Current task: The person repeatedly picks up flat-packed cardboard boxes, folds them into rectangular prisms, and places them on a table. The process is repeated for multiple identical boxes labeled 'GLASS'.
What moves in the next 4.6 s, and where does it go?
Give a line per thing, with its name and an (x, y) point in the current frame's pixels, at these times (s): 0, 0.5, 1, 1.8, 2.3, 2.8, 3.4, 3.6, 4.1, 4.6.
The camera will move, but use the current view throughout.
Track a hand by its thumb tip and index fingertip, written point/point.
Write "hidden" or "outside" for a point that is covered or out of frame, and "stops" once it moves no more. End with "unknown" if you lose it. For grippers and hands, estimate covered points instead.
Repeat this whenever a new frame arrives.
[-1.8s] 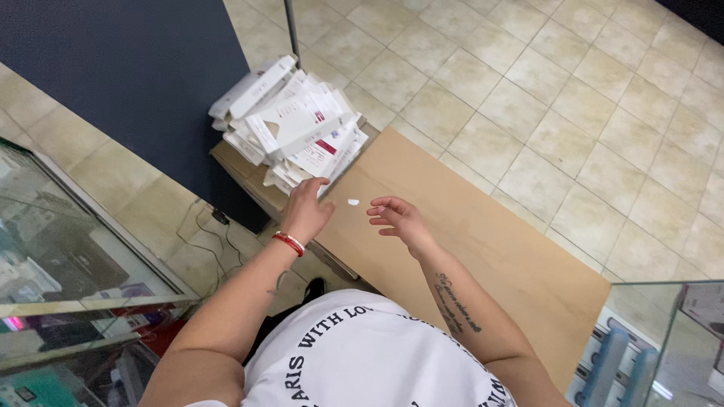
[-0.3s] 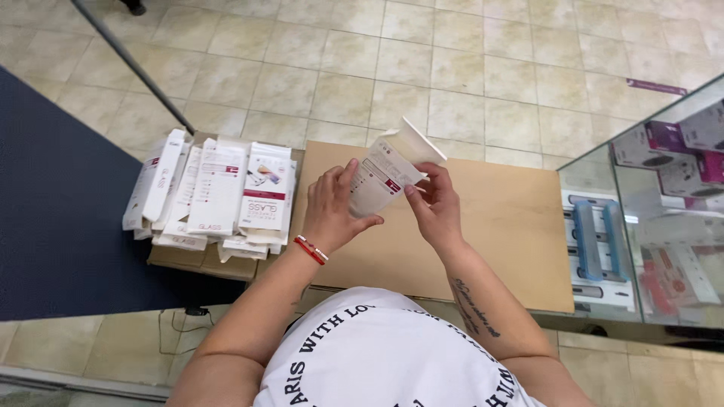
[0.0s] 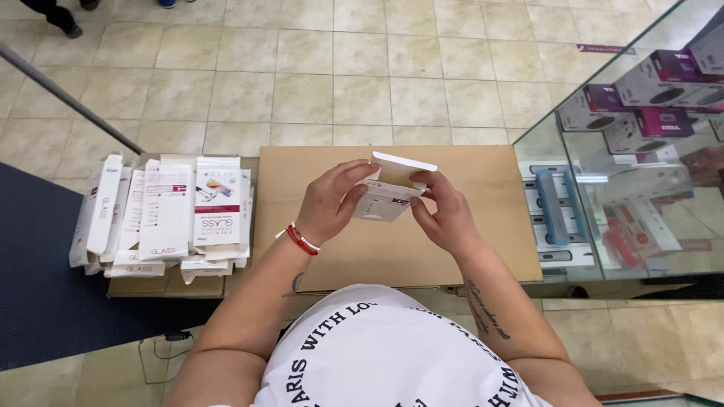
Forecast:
white GLASS cardboard box: (390, 190) (447, 192) (457, 199) (465, 197) (465, 170) (449, 184) (449, 193) (448, 194) (432, 201) (427, 198)
left hand: (366, 189)/(376, 167) (417, 193)/(426, 176) (427, 201)/(425, 176) (440, 196)/(449, 184) (420, 175)/(408, 154) (409, 208)/(410, 156) (417, 203)/(416, 170) (414, 202)/(418, 180) (405, 202)/(409, 181) (404, 200)/(410, 178)
right hand: (411, 197)/(411, 174) (468, 184)/(469, 170) (474, 186)/(476, 181) (469, 192)/(461, 186) (451, 207)/(443, 208) (478, 180)/(500, 143) (460, 200)/(464, 180) (457, 203)/(459, 185) (449, 182)/(451, 173) (440, 184)/(443, 173)

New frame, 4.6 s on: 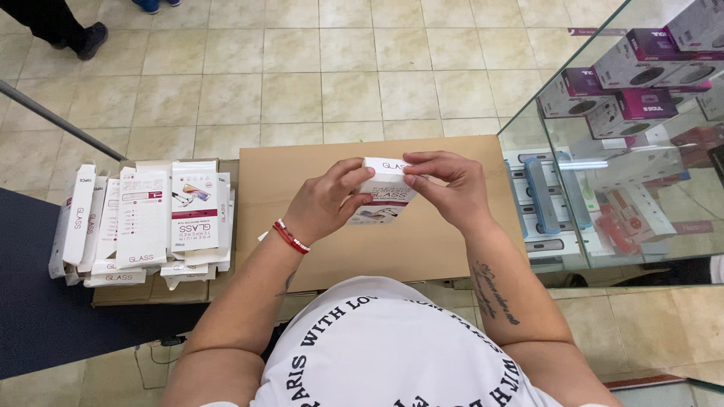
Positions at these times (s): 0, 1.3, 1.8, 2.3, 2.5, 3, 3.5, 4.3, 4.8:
white GLASS cardboard box: (384, 193) (392, 199) (416, 194) (452, 173) (486, 172) stops
left hand: (371, 196)/(372, 173) (384, 201)/(393, 175) (405, 195)/(408, 169) (442, 164)/(426, 141) (444, 205)/(436, 175) (416, 234)/(417, 216) (369, 217)/(367, 217) (197, 263)/(180, 247) (185, 246)/(170, 226)
right hand: (405, 178)/(407, 167) (402, 184)/(403, 179) (431, 179)/(442, 170) (444, 226)/(468, 189) (469, 215)/(488, 190) (470, 204)/(489, 185) (406, 206)/(402, 198) (229, 227)/(245, 213) (236, 224)/(247, 199)

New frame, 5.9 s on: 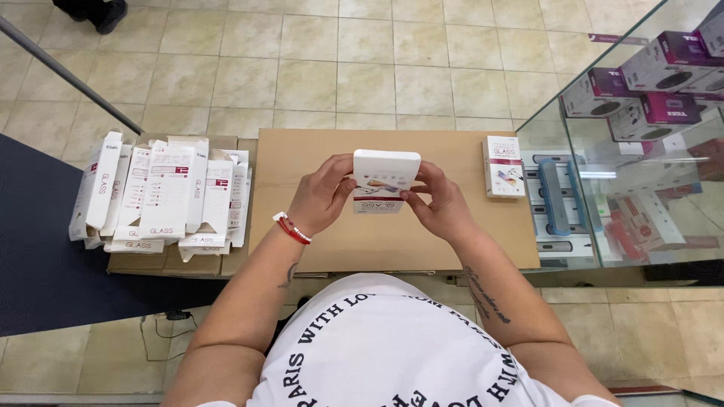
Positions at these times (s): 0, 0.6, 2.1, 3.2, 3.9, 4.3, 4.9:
white GLASS cardboard box: (382, 181) (409, 168) (398, 170) (415, 145) (420, 131) (411, 147) (409, 148)
left hand: (353, 184)/(362, 167) (377, 157)/(375, 150) (387, 191)/(387, 152) (371, 167)/(357, 130) (373, 172)/(370, 139) (388, 150)/(387, 112) (399, 137)/(389, 118)
right hand: (401, 191)/(412, 164) (410, 185)/(395, 187) (387, 197)/(395, 158) (388, 185)/(373, 155) (439, 142)/(472, 102) (419, 165)/(436, 136) (414, 170)/(419, 142)

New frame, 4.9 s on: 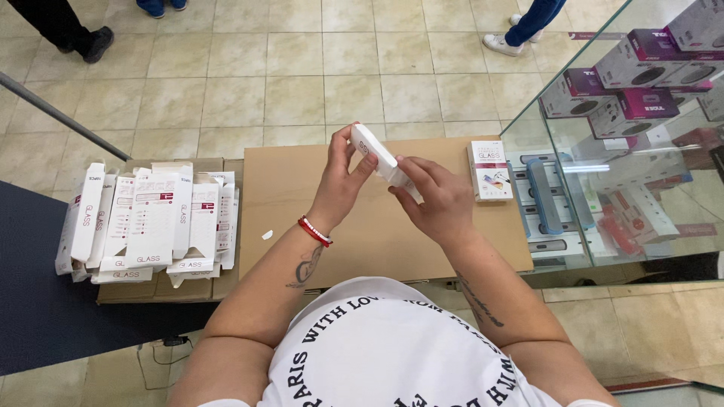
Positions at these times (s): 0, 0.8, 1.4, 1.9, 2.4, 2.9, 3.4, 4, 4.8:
white GLASS cardboard box: (385, 164) (391, 183) (394, 184) (392, 189) (416, 175) (437, 177) (454, 172) stops
left hand: (374, 154)/(364, 135) (373, 189)/(386, 145) (392, 191)/(382, 143) (392, 185)/(384, 156) (390, 183)/(381, 149) (400, 158)/(398, 150) (451, 198)/(430, 172) (443, 197)/(434, 179) (432, 207)/(424, 191)
right hand: (391, 185)/(392, 159) (373, 217)/(388, 154) (377, 215)/(392, 171) (378, 219)/(387, 176) (393, 207)/(417, 151) (447, 230)/(457, 189) (457, 213)/(469, 194) (479, 211)/(476, 191) (476, 205)/(472, 188)

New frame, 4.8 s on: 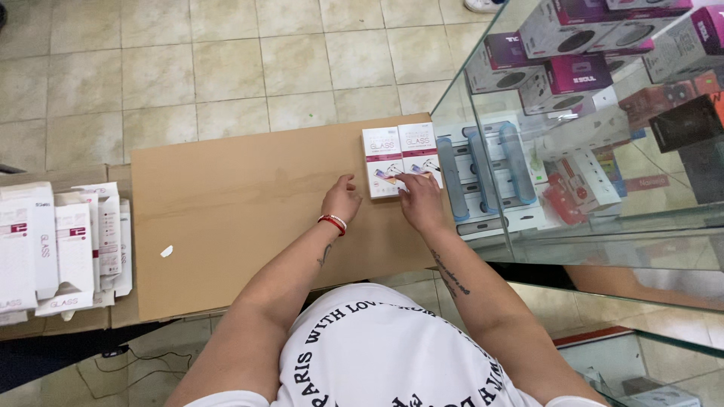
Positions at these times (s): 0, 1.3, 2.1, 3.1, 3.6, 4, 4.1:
white GLASS cardboard box: (14, 251) (22, 236) (94, 193) (261, 211) (276, 208) stops
left hand: (359, 197)/(351, 179) (46, 277)/outside (100, 259)/(10, 227) (234, 209)/(239, 202) (257, 202)/(241, 177) (257, 205)/(254, 179) (253, 207)/(253, 184)
right hand: (400, 196)/(394, 177) (106, 263)/(117, 232) (106, 196)/(126, 151) (278, 210)/(289, 196) (308, 195)/(311, 190) stops

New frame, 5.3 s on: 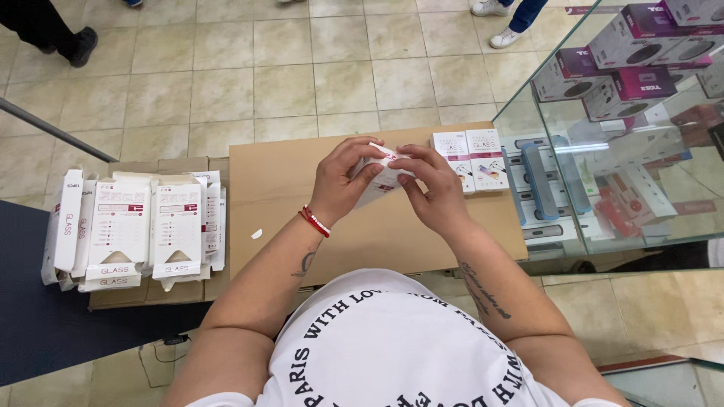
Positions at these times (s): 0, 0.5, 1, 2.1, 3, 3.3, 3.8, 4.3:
white GLASS cardboard box: (380, 176) (377, 152) (369, 174) (362, 162) (374, 184) (378, 187) (389, 184) (444, 182)
left hand: (382, 167)/(386, 158) (322, 147)/(313, 145) (371, 190)/(378, 157) (347, 165)/(352, 151) (376, 185)/(361, 145) (385, 186)/(364, 148) (383, 171)/(376, 155) (418, 193)/(404, 168)
right hand: (400, 175)/(390, 163) (399, 183)/(415, 149) (389, 184)/(382, 158) (379, 183)/(386, 174) (355, 225)/(366, 154) (358, 224)/(373, 158) (373, 220)/(382, 159) (407, 201)/(426, 149)

